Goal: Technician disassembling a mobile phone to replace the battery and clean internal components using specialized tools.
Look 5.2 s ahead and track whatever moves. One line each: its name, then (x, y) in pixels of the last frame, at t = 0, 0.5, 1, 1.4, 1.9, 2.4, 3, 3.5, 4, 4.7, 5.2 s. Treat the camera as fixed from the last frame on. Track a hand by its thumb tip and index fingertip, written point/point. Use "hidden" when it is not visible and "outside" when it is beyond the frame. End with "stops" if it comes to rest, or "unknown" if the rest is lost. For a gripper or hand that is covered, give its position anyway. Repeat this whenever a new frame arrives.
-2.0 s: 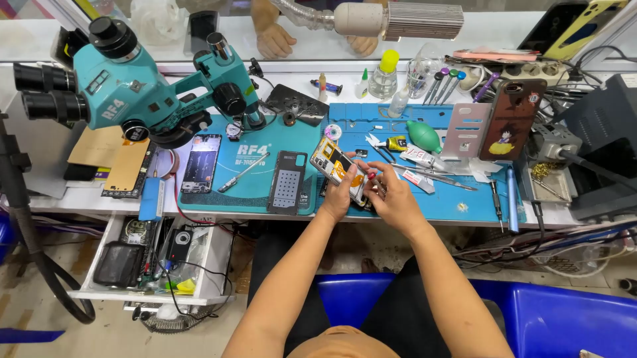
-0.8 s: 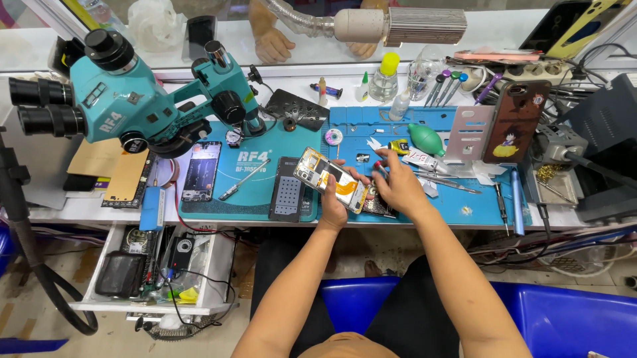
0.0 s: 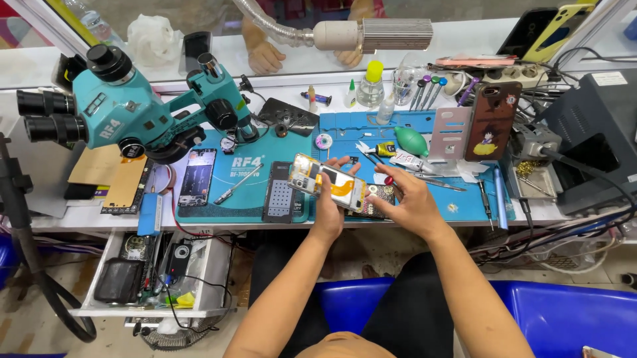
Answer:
opened smartphone with orange flex cable: (327, 184) (357, 188) (355, 197) stops
red-capped precision screwdriver: (389, 185) (376, 186) (377, 193) (413, 188) (410, 190) (408, 189) (401, 189) (406, 192) (393, 189) (405, 191) (410, 191)
left hand: (321, 172)/(336, 160) (356, 174)/(352, 167) (362, 217)/(346, 163) (371, 217)/(371, 172) (380, 220)/(383, 187) (390, 216)/(387, 202) (387, 211)/(385, 204) (387, 212)/(385, 204) (387, 212)/(383, 206) (379, 199)/(384, 198) (378, 195)/(384, 199)
right hand: (372, 198)/(377, 165) (371, 216)/(372, 183) (370, 218)/(370, 178) (413, 181)/(417, 173) (406, 192)/(413, 184) (405, 181)/(418, 180) (399, 192)/(403, 185) (404, 195)/(407, 190) (386, 188)/(402, 186) (403, 197)/(408, 186) (400, 195)/(413, 187)

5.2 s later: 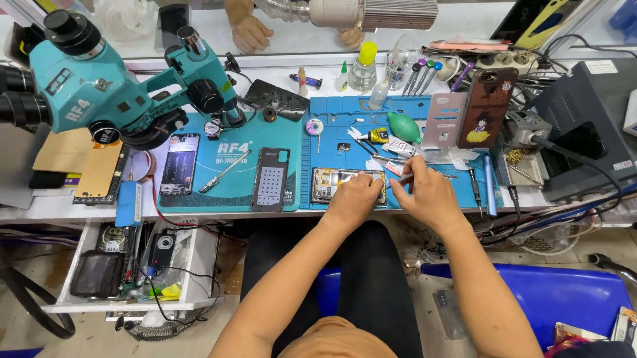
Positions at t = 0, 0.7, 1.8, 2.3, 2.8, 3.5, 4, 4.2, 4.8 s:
red-capped precision screwdriver: (403, 180) (402, 177) (390, 167) (394, 172) (396, 173) (402, 172) (405, 168) (403, 167) (389, 163)
right hand: (393, 184)/(406, 176) (401, 177)/(409, 173) (388, 169)/(396, 165) (388, 175)/(399, 167) (390, 179)/(398, 168) (400, 171)/(407, 169) (401, 168)/(407, 167) (398, 169)/(403, 165) (387, 165)/(392, 157)

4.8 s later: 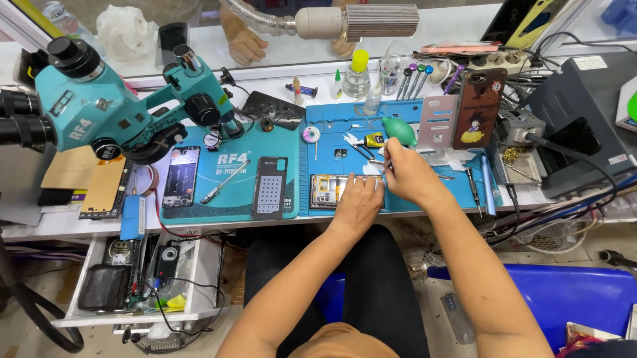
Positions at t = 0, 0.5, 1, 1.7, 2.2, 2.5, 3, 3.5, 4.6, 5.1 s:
red-capped precision screwdriver: (386, 166) (387, 164) (393, 164) (396, 164) (404, 172) (398, 174) (384, 168) (386, 173) (391, 172) (400, 179)
left hand: (376, 191)/(380, 183) (377, 193)/(382, 180) (367, 185)/(371, 180) (366, 181)/(370, 179) (367, 180)/(371, 179) (368, 182)/(370, 182) (373, 188)/(372, 184) (376, 195)/(372, 187) (366, 185)/(371, 182) (369, 185)/(376, 181)
right hand: (385, 168)/(389, 159) (386, 166)/(391, 155) (389, 169)/(395, 159) (390, 164)/(400, 158) (399, 174)/(407, 170) (393, 176)/(401, 173) (380, 164)/(388, 165) (376, 178)/(387, 167) (384, 174)/(395, 167) (396, 180)/(403, 176)

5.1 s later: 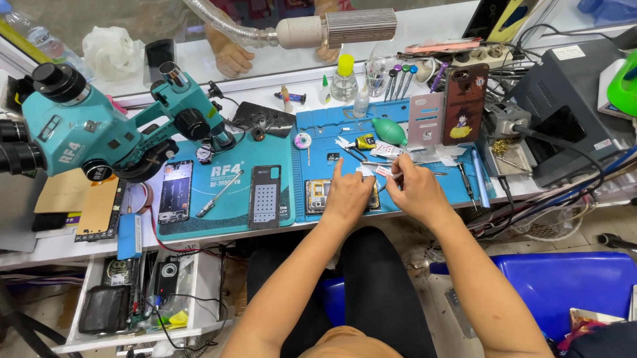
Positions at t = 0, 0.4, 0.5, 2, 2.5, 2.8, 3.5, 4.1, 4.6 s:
red-capped precision screwdriver: (393, 178) (395, 183) (396, 182) (424, 175) (401, 173) (399, 173) (392, 175) stops
right hand: (389, 179)/(396, 174) (391, 182)/(398, 178) (391, 182)/(397, 178) (423, 171)/(435, 167) (395, 172)/(421, 155) (396, 173)/(416, 156) (396, 173)/(407, 152) (380, 172)/(410, 144) (381, 175)/(409, 155)

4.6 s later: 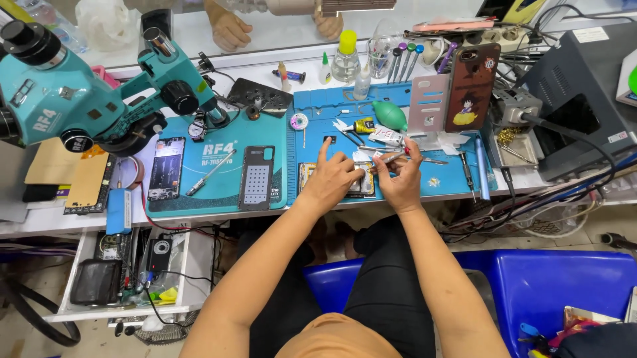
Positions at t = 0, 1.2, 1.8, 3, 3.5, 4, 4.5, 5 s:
red-capped precision screwdriver: (390, 160) (379, 156) (377, 152) (382, 155) (386, 156) (389, 152) (397, 149) (403, 150)
left hand: (354, 174)/(358, 175) (353, 174)/(358, 174) (354, 172)/(358, 174) (353, 173)/(358, 174) (353, 174)/(359, 174) (353, 174)/(359, 175) (355, 174)/(359, 174) (366, 169)/(367, 168)
right hand: (378, 160)/(408, 139) (378, 153)/(386, 132) (374, 151)/(379, 131) (383, 153)/(400, 133) (383, 153)/(402, 134) (389, 152)/(407, 129) (397, 152)/(422, 130) (403, 150)/(431, 130)

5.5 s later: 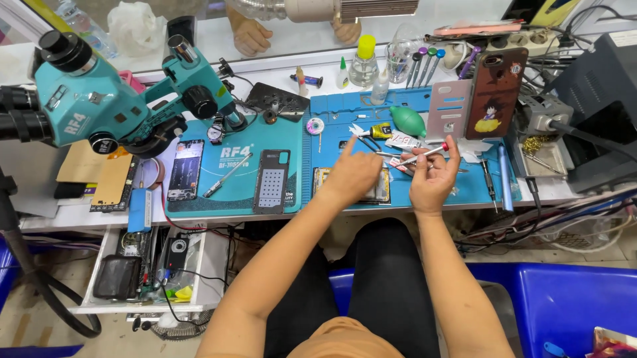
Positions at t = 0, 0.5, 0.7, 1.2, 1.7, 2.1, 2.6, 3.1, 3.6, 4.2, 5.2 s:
red-capped precision screwdriver: (423, 155) (422, 157) (418, 158) (411, 171) (378, 182) (376, 177) (372, 178) (374, 154) (338, 141) (395, 172) (376, 195)
left hand: (375, 168)/(374, 166) (327, 150)/(327, 148) (364, 171)/(362, 163) (385, 201)/(377, 180) (384, 200)/(374, 187) (382, 202)/(373, 189) (383, 201)/(374, 189) (382, 201)/(373, 190) (367, 209)/(360, 195) (368, 206)/(367, 184) (370, 209)/(373, 190)
right hand: (422, 157)/(452, 138) (421, 158)/(450, 139) (416, 159)/(444, 139) (410, 171)/(432, 150) (392, 193)/(378, 155) (388, 193)/(374, 157) (388, 200)/(367, 163) (385, 166)/(374, 130) (351, 153)/(337, 119) (395, 167)/(409, 150) (373, 193)/(375, 191)

